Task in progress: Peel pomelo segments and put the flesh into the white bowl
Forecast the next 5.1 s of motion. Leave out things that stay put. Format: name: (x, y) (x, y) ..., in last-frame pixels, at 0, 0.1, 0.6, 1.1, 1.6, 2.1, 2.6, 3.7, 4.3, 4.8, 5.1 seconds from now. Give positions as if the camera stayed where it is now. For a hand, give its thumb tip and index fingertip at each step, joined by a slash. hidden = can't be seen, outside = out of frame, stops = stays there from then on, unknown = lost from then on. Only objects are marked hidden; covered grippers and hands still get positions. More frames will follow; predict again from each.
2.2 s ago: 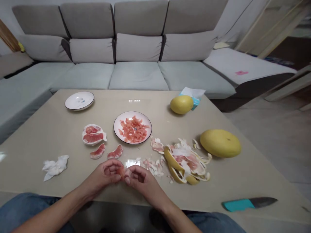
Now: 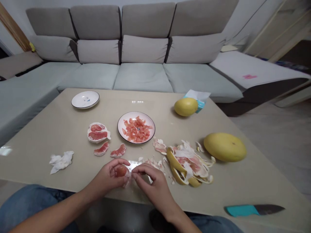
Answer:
pink pomelo segment: (122, 172) (122, 171) (122, 166) (121, 165) (126, 173) (122, 177) (119, 178) (120, 172) (120, 173) (121, 173) (118, 171)
left hand: (133, 177)/(130, 166) (132, 175)/(129, 165) (122, 164)/(124, 157) (127, 168)/(124, 157) (126, 175)/(126, 166) (121, 175)/(125, 169) (128, 174)/(128, 173) (128, 170)/(126, 173) (125, 169)/(127, 174) (128, 173)/(128, 177) (124, 164)/(126, 170)
right hand: (134, 173)/(131, 175) (138, 168)/(136, 170) (144, 137)/(138, 134) (128, 169)/(127, 167) (134, 169)/(135, 174) (145, 163)/(145, 167) (135, 168)/(135, 168) (127, 179)/(130, 175) (131, 172)/(129, 172) (142, 144)/(141, 140) (136, 151)/(131, 146)

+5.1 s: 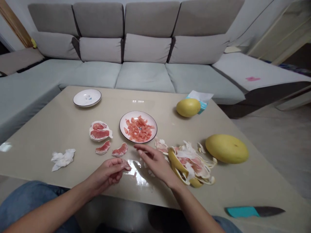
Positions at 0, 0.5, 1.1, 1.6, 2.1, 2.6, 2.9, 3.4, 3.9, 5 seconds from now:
pink pomelo segment: (120, 170) (122, 176) (118, 162) (120, 164) (124, 171) (126, 174) (126, 173) (127, 173) stops
left hand: (127, 164)/(128, 169) (128, 167)/(131, 167) (119, 163)/(122, 154) (124, 168)/(122, 157) (128, 175)/(125, 166) (130, 179)/(127, 169) (129, 176)/(126, 170) (129, 178)/(128, 172) (129, 178)/(128, 174) (126, 177)/(129, 177)
right hand: (138, 151)/(134, 145) (154, 164)/(151, 164) (123, 176)/(123, 178) (130, 173)/(128, 174) (130, 173)/(128, 172) (129, 174)/(127, 174) (128, 177)/(128, 173) (129, 177)/(129, 168) (130, 178)/(128, 175) (135, 178)/(132, 179)

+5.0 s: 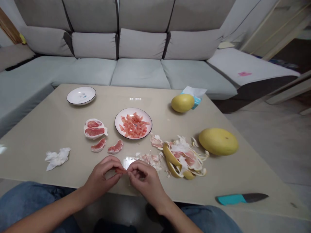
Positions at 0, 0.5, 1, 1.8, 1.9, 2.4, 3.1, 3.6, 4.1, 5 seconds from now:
left hand: (121, 172)/(124, 173) (123, 172)/(123, 171) (123, 171)/(121, 168) (125, 175)/(124, 171) (126, 173)/(123, 169) (125, 173)/(122, 170) (123, 172)/(124, 172) (122, 168)/(122, 169) (125, 173)/(124, 169) (121, 167)/(121, 165)
right hand: (129, 173)/(127, 175) (128, 172)/(126, 174) (140, 159)/(141, 163) (134, 171)/(128, 174) (139, 166)/(136, 175) (126, 172)/(125, 164) (126, 170)/(126, 171) (127, 168)/(127, 169) (125, 168)/(126, 168) (136, 155)/(134, 152)

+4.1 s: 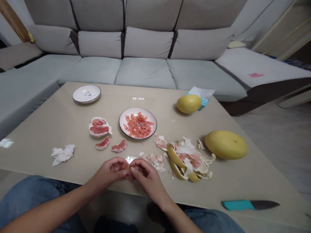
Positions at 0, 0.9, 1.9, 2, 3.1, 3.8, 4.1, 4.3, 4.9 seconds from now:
pink pomelo segment: (128, 170) (123, 167) (122, 164) (122, 165) (125, 169) (121, 167) (120, 164) (120, 165) (125, 169)
left hand: (130, 172)/(129, 168) (125, 165)/(126, 164) (124, 165)/(123, 163) (125, 166)/(123, 164) (127, 172)/(127, 170) (125, 167)/(124, 166) (124, 163)/(121, 162) (124, 163)/(122, 163) (128, 175)/(125, 170)
right hand: (130, 167)/(130, 167) (141, 154)/(138, 151) (126, 168)/(125, 162) (124, 169)/(124, 165) (129, 170)/(129, 174) (136, 157)/(136, 158) (145, 135)/(143, 134) (143, 133)/(139, 130) (129, 171)/(126, 168)

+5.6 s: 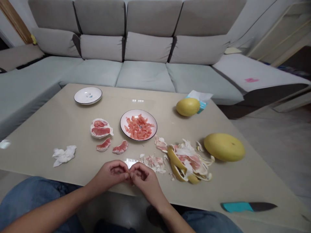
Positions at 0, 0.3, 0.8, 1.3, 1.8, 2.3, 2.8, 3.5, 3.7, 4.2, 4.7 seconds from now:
pink pomelo segment: (128, 173) (125, 167) (124, 167) (124, 168) (128, 169) (129, 174) (130, 175) (130, 173) (129, 172) (129, 175) (130, 175)
left hand: (130, 175)/(129, 174) (125, 164)/(125, 165) (124, 164)/(124, 163) (126, 167)/(124, 164) (130, 174)/(127, 168) (131, 177)/(127, 171) (130, 179)/(129, 174) (129, 179)/(128, 175) (130, 178)/(128, 172) (130, 178)/(129, 177) (133, 178)/(128, 176)
right hand: (128, 173)/(130, 174) (135, 165)/(136, 168) (150, 138)/(150, 138) (151, 148)/(146, 145) (130, 174)/(128, 171) (130, 178)/(129, 176) (129, 180)/(130, 178) (131, 176)/(133, 176) (132, 174)/(130, 170) (128, 177)/(130, 177) (128, 174)/(130, 177)

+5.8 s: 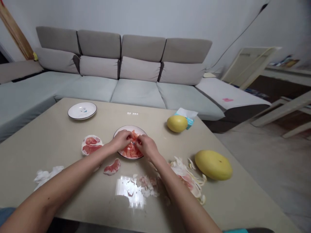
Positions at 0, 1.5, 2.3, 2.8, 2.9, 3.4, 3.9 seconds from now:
pink pomelo segment with white pith: (112, 168) (120, 179) (123, 189) (122, 193) stops
left hand: (131, 140)/(133, 141) (116, 183)/(122, 175) (115, 193)/(119, 176) (113, 192)/(120, 176) (112, 192)/(120, 177) (111, 189)/(120, 177) (117, 193)/(121, 178)
right hand: (137, 142)/(136, 144) (125, 187)/(129, 167) (120, 195)/(119, 186) (119, 196)/(118, 191) stops

